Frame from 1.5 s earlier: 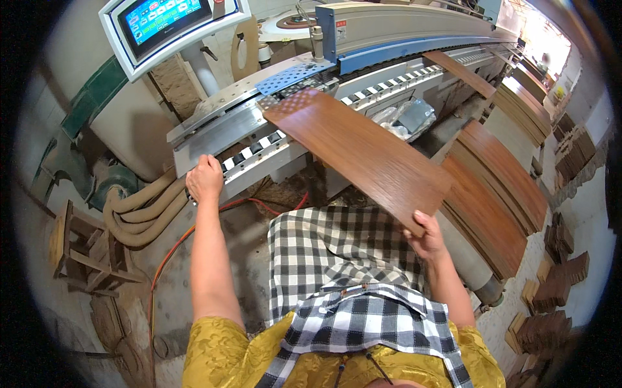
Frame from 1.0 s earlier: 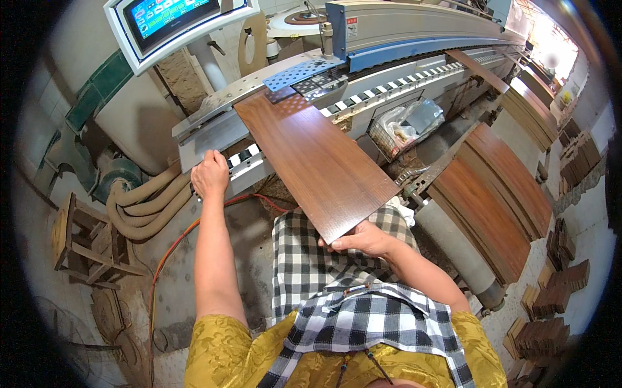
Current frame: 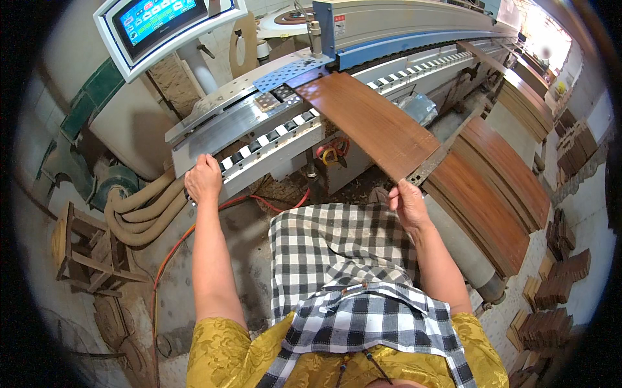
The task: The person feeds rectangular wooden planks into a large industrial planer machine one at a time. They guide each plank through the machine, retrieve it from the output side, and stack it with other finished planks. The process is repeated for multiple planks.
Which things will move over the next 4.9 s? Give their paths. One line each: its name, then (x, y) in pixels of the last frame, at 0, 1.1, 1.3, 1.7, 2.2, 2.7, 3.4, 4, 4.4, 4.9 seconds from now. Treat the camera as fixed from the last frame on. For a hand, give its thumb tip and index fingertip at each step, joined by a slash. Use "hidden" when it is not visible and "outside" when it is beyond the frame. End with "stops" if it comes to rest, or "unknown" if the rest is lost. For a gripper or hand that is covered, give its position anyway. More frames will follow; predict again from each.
brown wood-grain plank: (371, 119) (466, 69) (466, 69) (466, 69) (466, 69) (466, 69) (466, 69) (466, 69) (466, 69) hidden
brown wood-grain plank: (484, 209) (481, 206) (478, 206) (468, 205) (383, 159) (293, 166) (318, 148) (388, 114) (449, 82) (449, 82)
right hand: (401, 179)/(391, 195) (514, 264)/(516, 267) (504, 275)/(503, 273) (486, 273)/(484, 269) (442, 226)/(436, 215) (332, 249)/(316, 235) (352, 217)/(346, 217) (421, 167)/(410, 184) (498, 243)/(506, 243) (510, 268)/(509, 268)

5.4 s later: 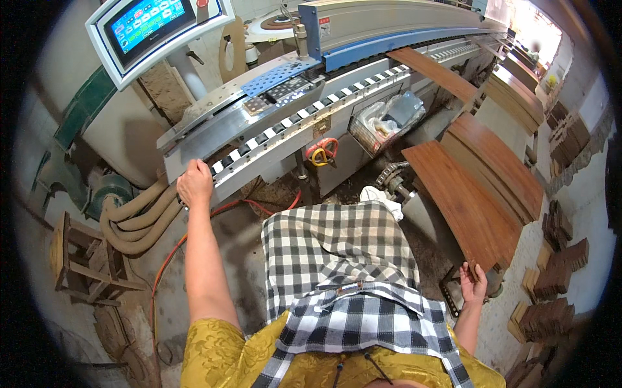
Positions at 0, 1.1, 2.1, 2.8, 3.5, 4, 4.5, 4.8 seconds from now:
brown wood-grain plank: (460, 201) (284, 160) (322, 133) (452, 57) stops
brown wood-grain plank: hidden (472, 204) (472, 204) (472, 204) (472, 200) (464, 206) (427, 169) (346, 151)
right hand: (479, 265)/(476, 261) (337, 237)/(316, 227) (360, 197)/(351, 201) (449, 194)/(449, 188) (506, 260)/(507, 260) (483, 269)/(480, 265) (474, 246)/(468, 236) (413, 205)/(403, 194)

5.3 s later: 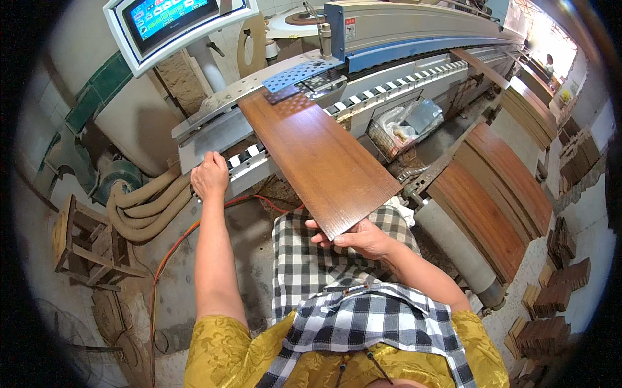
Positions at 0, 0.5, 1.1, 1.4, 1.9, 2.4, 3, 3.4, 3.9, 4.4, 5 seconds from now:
brown wood-grain plank: (315, 159) (340, 145) (400, 116) (481, 73) stops
brown wood-grain plank: (483, 218) (483, 218) (483, 218) (483, 218) (483, 215) (476, 219) (424, 171) (349, 152) (329, 152) (363, 134) (479, 75)
right hand: (337, 241)/(319, 218) (362, 217)/(350, 208) (425, 172)/(414, 185) (466, 213)/(469, 207) (513, 271)/(514, 274) (489, 283)/(484, 281) (475, 250)/(470, 239) (394, 217)/(382, 199) (339, 237)/(323, 213) (380, 200)/(371, 200) (450, 193)/(444, 191)

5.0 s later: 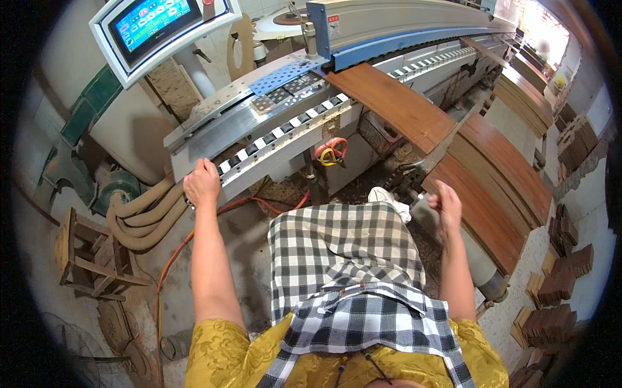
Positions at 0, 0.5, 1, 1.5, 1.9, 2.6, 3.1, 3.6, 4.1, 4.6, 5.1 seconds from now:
brown wood-grain plank: (480, 209) (478, 207) (472, 213) (462, 207) (381, 158) (287, 163) (322, 140) (381, 112) (471, 64) stops
right hand: (445, 187)/(439, 185) (513, 262)/(515, 264) (490, 281)/(487, 279) (482, 279)/(480, 272) (445, 222)/(435, 210) (329, 240)/(318, 221) (366, 204)/(359, 202) (422, 166)/(412, 180) (501, 253)/(510, 258) (507, 268)/(511, 270) (506, 264)/(510, 265)

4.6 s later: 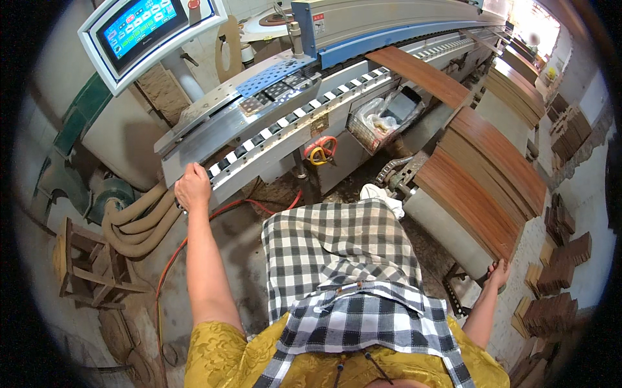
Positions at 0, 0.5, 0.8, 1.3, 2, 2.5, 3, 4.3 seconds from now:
brown wood-grain plank: (470, 201) (472, 201) (470, 201) (459, 209) (347, 148) (277, 165) (309, 143) (451, 55)
right hand: (503, 259)/(507, 261) (502, 255)/(506, 256) (504, 255)/(507, 258) (481, 272)/(478, 267) (428, 208)/(419, 198) (315, 243)/(298, 232) (352, 206)/(344, 208) (503, 254)/(507, 257)

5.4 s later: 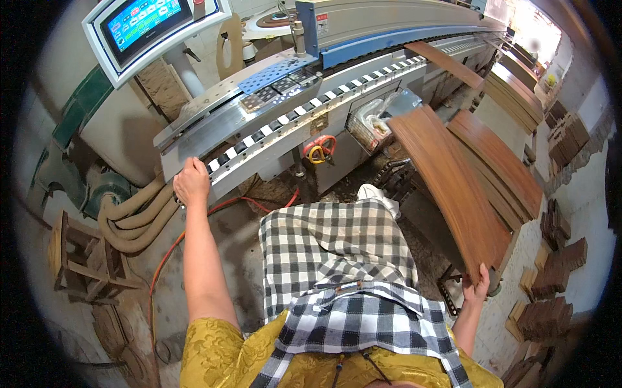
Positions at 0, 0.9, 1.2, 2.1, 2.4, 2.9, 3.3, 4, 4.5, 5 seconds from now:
brown wood-grain plank: (451, 184) (286, 146) (305, 140) (455, 54) stops
brown wood-grain plank: (491, 228) (491, 228) (491, 228) (491, 228) (464, 205) (458, 209) (453, 212) (360, 149) (297, 154) (311, 144)
right hand: (481, 265)/(478, 255) (340, 220)/(329, 208) (349, 207)/(342, 198) (454, 204)/(454, 200) (498, 259)/(499, 260) (484, 270)/(482, 271) (475, 270)/(473, 265) (426, 205)/(419, 198) (337, 225)/(324, 215) (348, 207)/(343, 200)

